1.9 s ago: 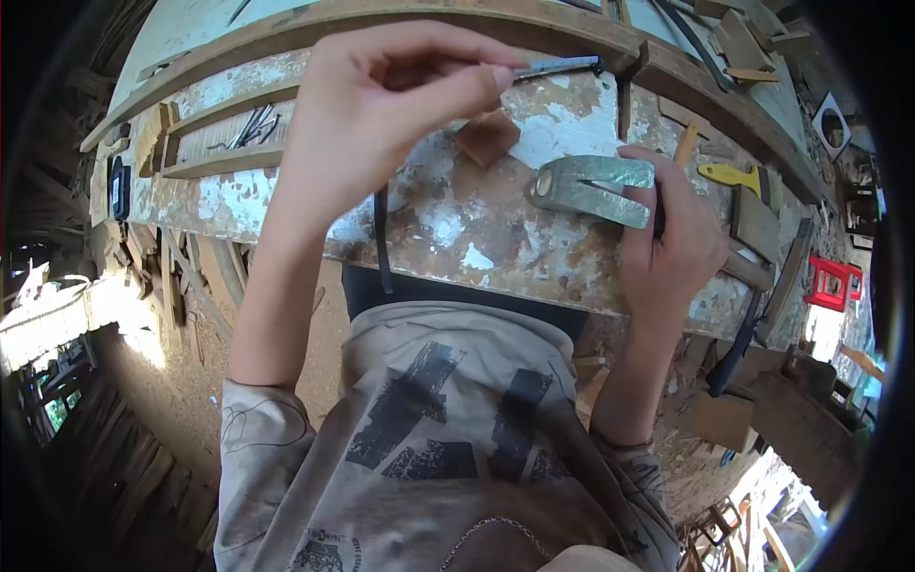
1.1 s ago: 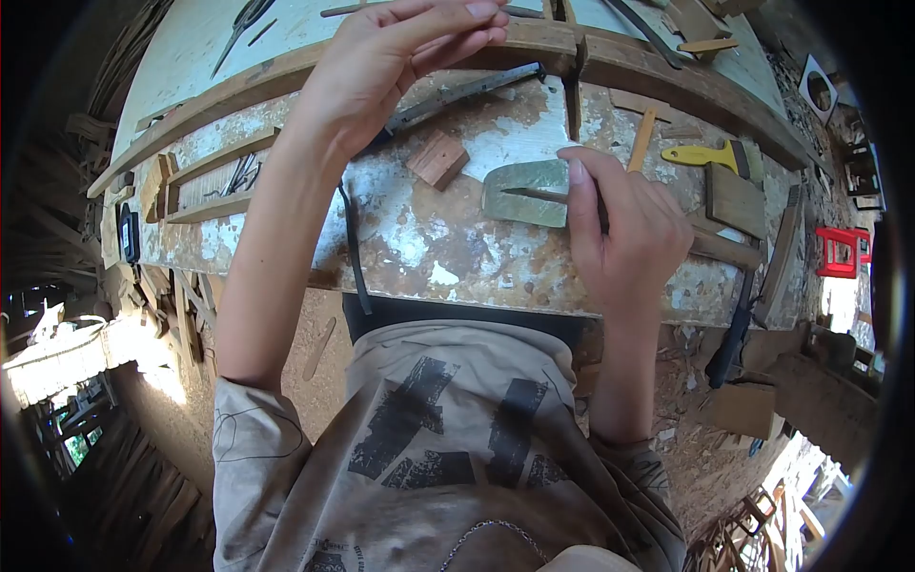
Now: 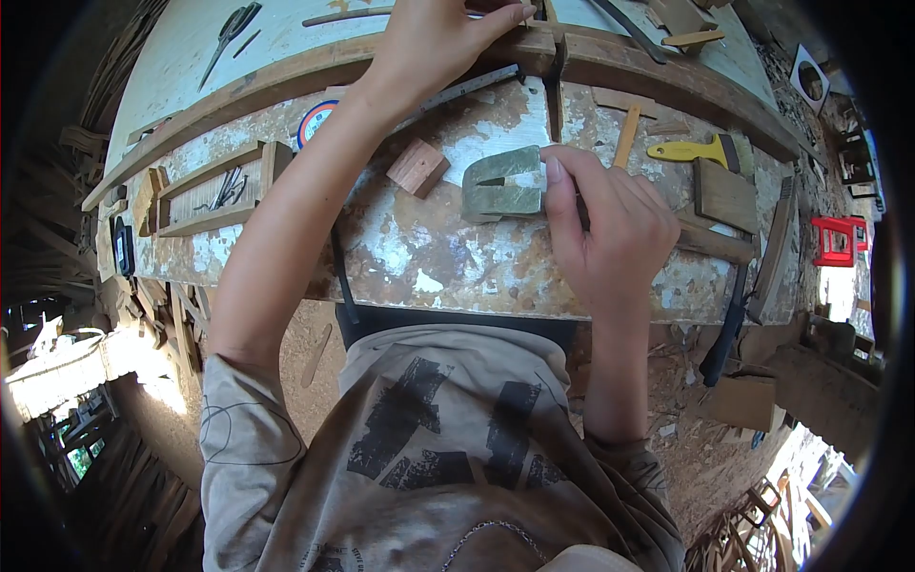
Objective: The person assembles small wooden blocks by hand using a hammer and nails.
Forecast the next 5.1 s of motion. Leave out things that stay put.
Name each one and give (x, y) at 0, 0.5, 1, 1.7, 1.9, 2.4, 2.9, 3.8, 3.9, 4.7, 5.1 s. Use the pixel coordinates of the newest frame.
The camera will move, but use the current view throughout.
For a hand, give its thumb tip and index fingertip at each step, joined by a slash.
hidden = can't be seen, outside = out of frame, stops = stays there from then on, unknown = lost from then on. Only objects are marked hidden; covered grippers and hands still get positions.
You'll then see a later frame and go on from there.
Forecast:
claw hammer with wooden handle: (583, 207) (582, 207) (582, 208) (583, 208) (583, 208) (582, 209) (582, 208) (585, 190) (621, 132) (627, 15) (619, 19)
left hand: (528, 7)/outside (528, 12)/outside (528, 13)/outside (533, 13)/(528, 12) (532, 14)/(522, 13) (532, 16)/(519, 10) (535, 16)/(521, 11) (523, 25)/outside stops

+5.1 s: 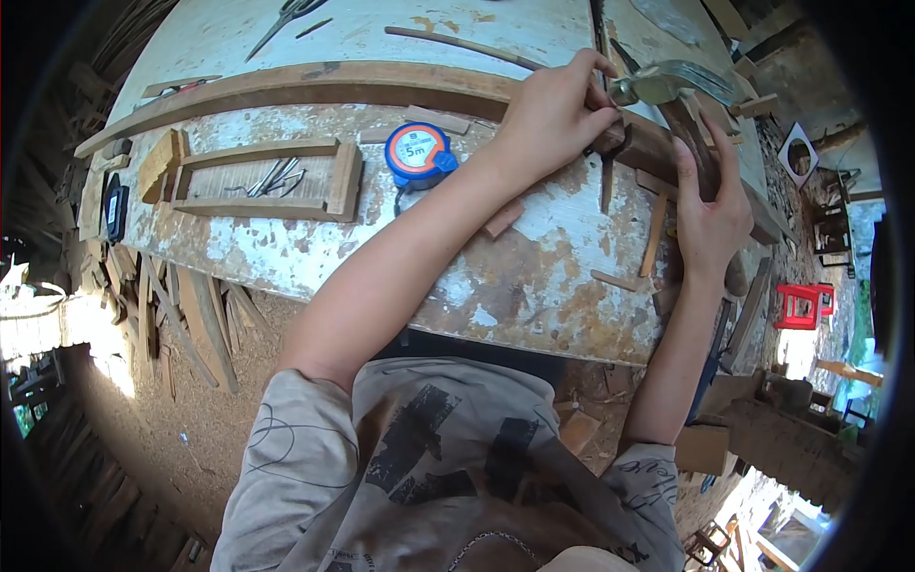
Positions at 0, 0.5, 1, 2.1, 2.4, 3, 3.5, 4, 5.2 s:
claw hammer with wooden handle: (689, 136) (692, 138) (687, 137) (739, 144) (690, 139) (691, 143) (695, 145) (713, 137) (693, 143)
left hand: (616, 115)/(610, 77) (614, 117)/(607, 80) (609, 111)/(604, 82) (619, 112)/(614, 79) (614, 114)/(613, 79) (613, 115)/(612, 80) (615, 117)/(612, 77) (615, 116)/(613, 75) (619, 111)/(610, 101)
right hand: (681, 144)/(706, 118) (684, 146)/(704, 127) (690, 150)/(707, 136) (727, 151)/(749, 145) (685, 150)/(702, 138) (681, 150)/(701, 139) (685, 149)/(704, 133) (701, 143)/(721, 135) (689, 150)/(709, 135)

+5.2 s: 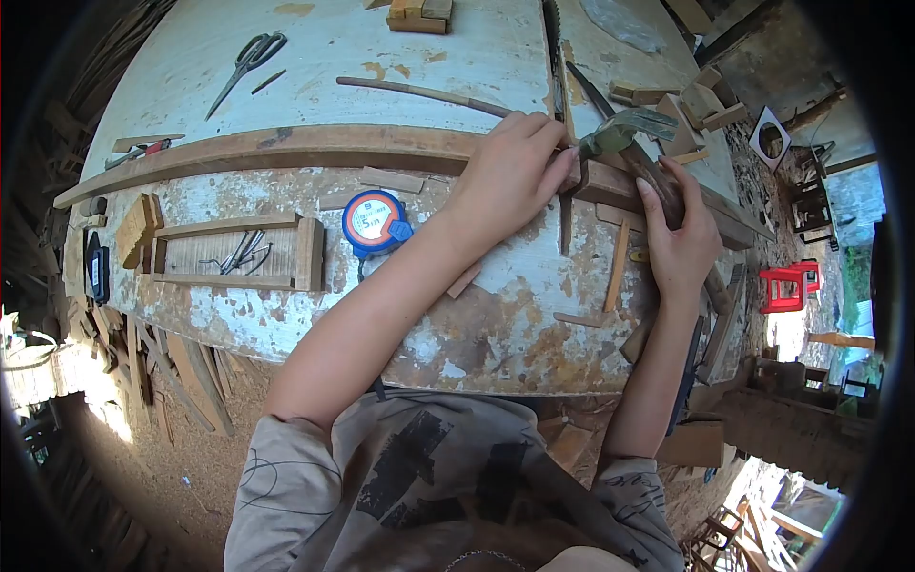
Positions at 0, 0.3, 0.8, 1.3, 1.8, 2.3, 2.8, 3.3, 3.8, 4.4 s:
claw hammer with wooden handle: (650, 174) (656, 179) (666, 183) (670, 188) (673, 189) (679, 203) (684, 193) (668, 186) (672, 198) (663, 202)
left hand: (570, 155)/(561, 145) (579, 156)/(564, 146) (583, 155)/(564, 141) (573, 129)/(551, 131) (573, 133)/(550, 129) (583, 141)/(563, 133) unknown
right hand: (646, 183)/(667, 163) (652, 186)/(673, 167) (658, 189)/(681, 173) (657, 193)/(684, 173) (660, 196)/(688, 178) (667, 202)/(693, 188) (675, 195)/(700, 182) (653, 192)/(683, 169) (655, 205)/(684, 184) (646, 207)/(672, 183)

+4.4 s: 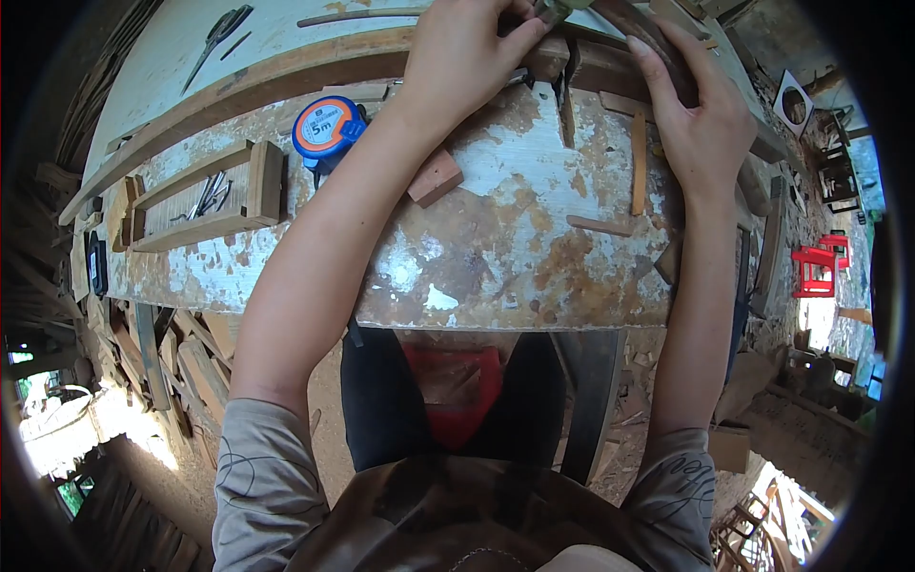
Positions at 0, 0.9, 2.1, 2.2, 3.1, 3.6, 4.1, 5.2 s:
claw hammer with wooden handle: (655, 43) (650, 50) (639, 67) (640, 66) (643, 66) (640, 64) outside (379, 23)
left hand: (547, 23)/(522, 18) (546, 30)/(523, 23) (530, 22)/(505, 28) (529, 20)/(505, 25) (528, 23)/(510, 27) (520, 23)/(505, 25) stops
right hand: (637, 50)/(655, 22) (641, 48)/(659, 29) (637, 48)/(650, 31) (637, 49)/(649, 32) (626, 37)/(645, 32) (605, 34)/(623, 26) outside outside

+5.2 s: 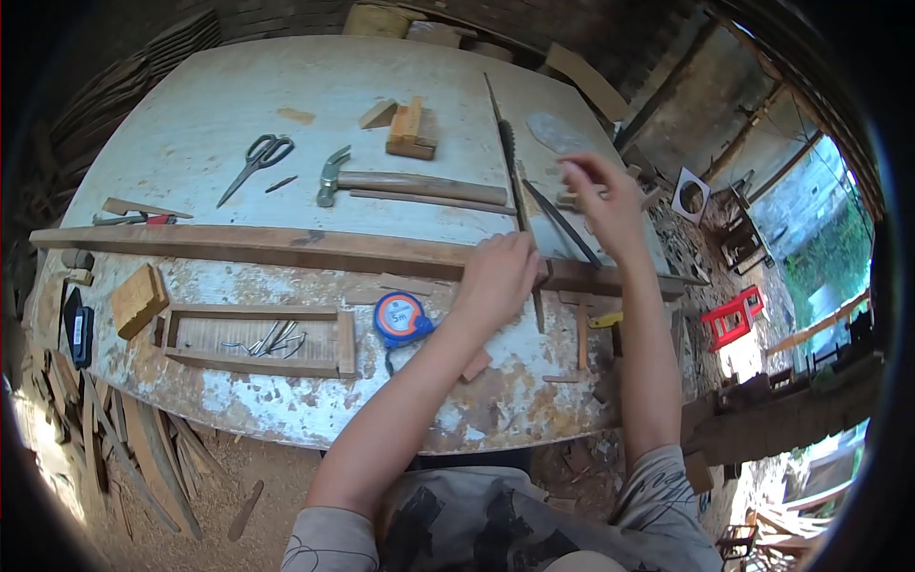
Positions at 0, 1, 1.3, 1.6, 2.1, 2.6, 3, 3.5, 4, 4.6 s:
wooden block figure assembly: (629, 200) (607, 214) (606, 213) (605, 210) (551, 185) (469, 220) (467, 231) (467, 230) (472, 238) (443, 228)
short yellowish wooden slat: hidden (616, 243) (619, 239) (637, 236) (593, 245) (524, 253) (524, 262) (516, 255) (517, 274) (558, 261)
left hand: (535, 254)/(527, 253) (507, 214)/(499, 203) (486, 217)/(478, 200) (455, 215)/(445, 203) (539, 252)/(505, 191) (490, 236)/(468, 216) (494, 238)/(472, 226) (493, 236)/(465, 224) (497, 249)/(468, 231) (458, 211)/(461, 220)
right hand: (570, 170)/(565, 162) (621, 228)/(633, 228) (623, 225)/(634, 227) (629, 222)/(629, 223) (602, 202)/(581, 197) (553, 225)/(532, 208) (535, 239)/(522, 240) (526, 250)/(524, 229) (539, 242)/(525, 247) (563, 237)/(553, 234)

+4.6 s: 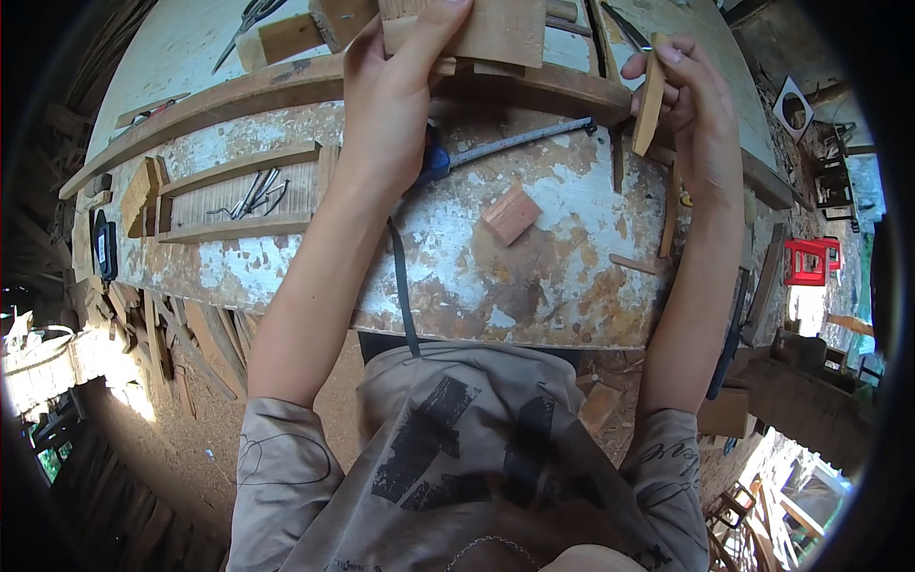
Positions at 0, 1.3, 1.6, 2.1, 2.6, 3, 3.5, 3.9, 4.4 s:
wooden block figure assembly: (465, 26) (496, 28) (507, 26) (528, 31) (497, 21) (485, 10) (523, 42) (522, 39) (507, 29)
short yellowish wooden slat: (649, 97) hidden (573, 194) stops
long wooden piece with side peg: (763, 283) (763, 283) (763, 283) (771, 271) (805, 149) outside (683, 71) (661, 70) (656, 100)
left hand: outside/(484, 9) (506, 23)/(508, 48) (504, 28)/(487, 30) (533, 34)/(506, 48) (498, 16)/(468, 15) (485, 3)/(493, 7) (530, 27)/(527, 30) (523, 20)/(522, 31) (538, 30)/(500, 13)
right hand: (658, 54)/(643, 52) (558, 209)/(555, 178) (644, 251)/(648, 228) (769, 277)/(775, 298) (801, 184)/(825, 180) (698, 54)/(737, 11) (678, 75)/(711, 34) (745, 78)/(697, 19) (704, 72)/(649, 19)

